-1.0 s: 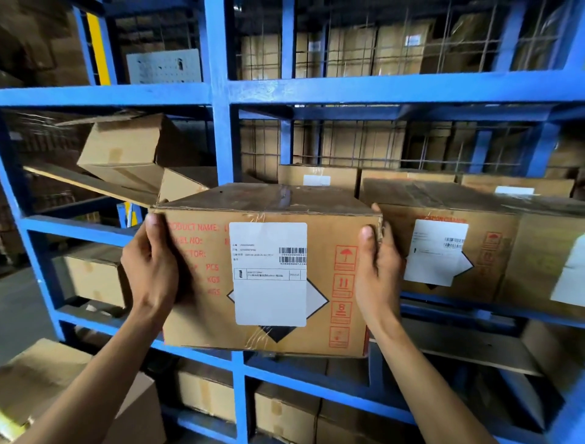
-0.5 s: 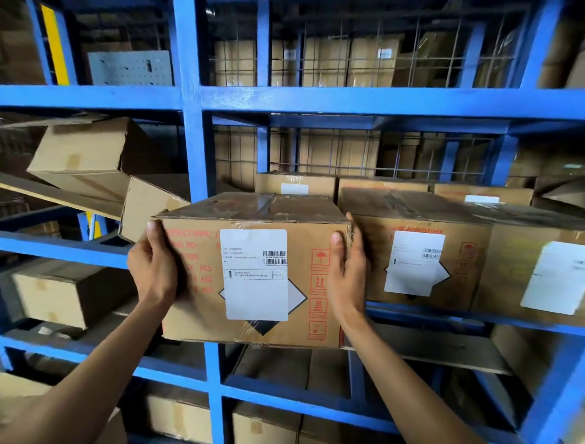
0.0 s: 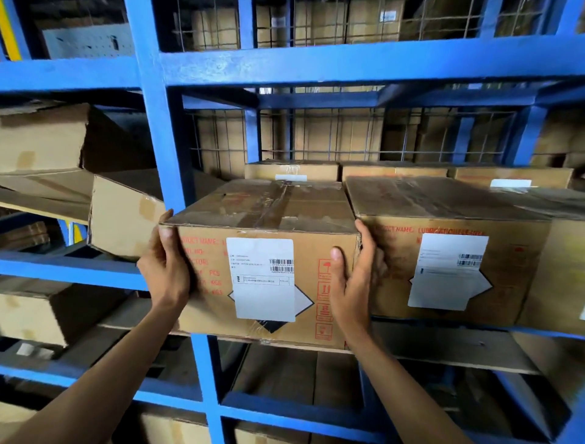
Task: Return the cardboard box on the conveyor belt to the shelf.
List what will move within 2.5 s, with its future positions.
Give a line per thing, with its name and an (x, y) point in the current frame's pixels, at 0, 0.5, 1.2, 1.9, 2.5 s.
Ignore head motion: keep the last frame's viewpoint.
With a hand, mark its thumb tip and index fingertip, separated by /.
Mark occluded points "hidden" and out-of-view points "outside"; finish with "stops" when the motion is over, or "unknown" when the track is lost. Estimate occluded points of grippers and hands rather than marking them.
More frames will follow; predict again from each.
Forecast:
cardboard box with white label and red print: (265, 272) (269, 250) (265, 244) stops
left hand: (163, 225)/(180, 221) (187, 213)/(189, 205) (228, 227)/(224, 201) (225, 222)/(223, 199) (227, 235)/(222, 208)
right hand: (340, 246)/(359, 222) (329, 236)/(353, 215) (323, 249)/(343, 225) (321, 248)/(342, 225) (322, 257)/(339, 227)

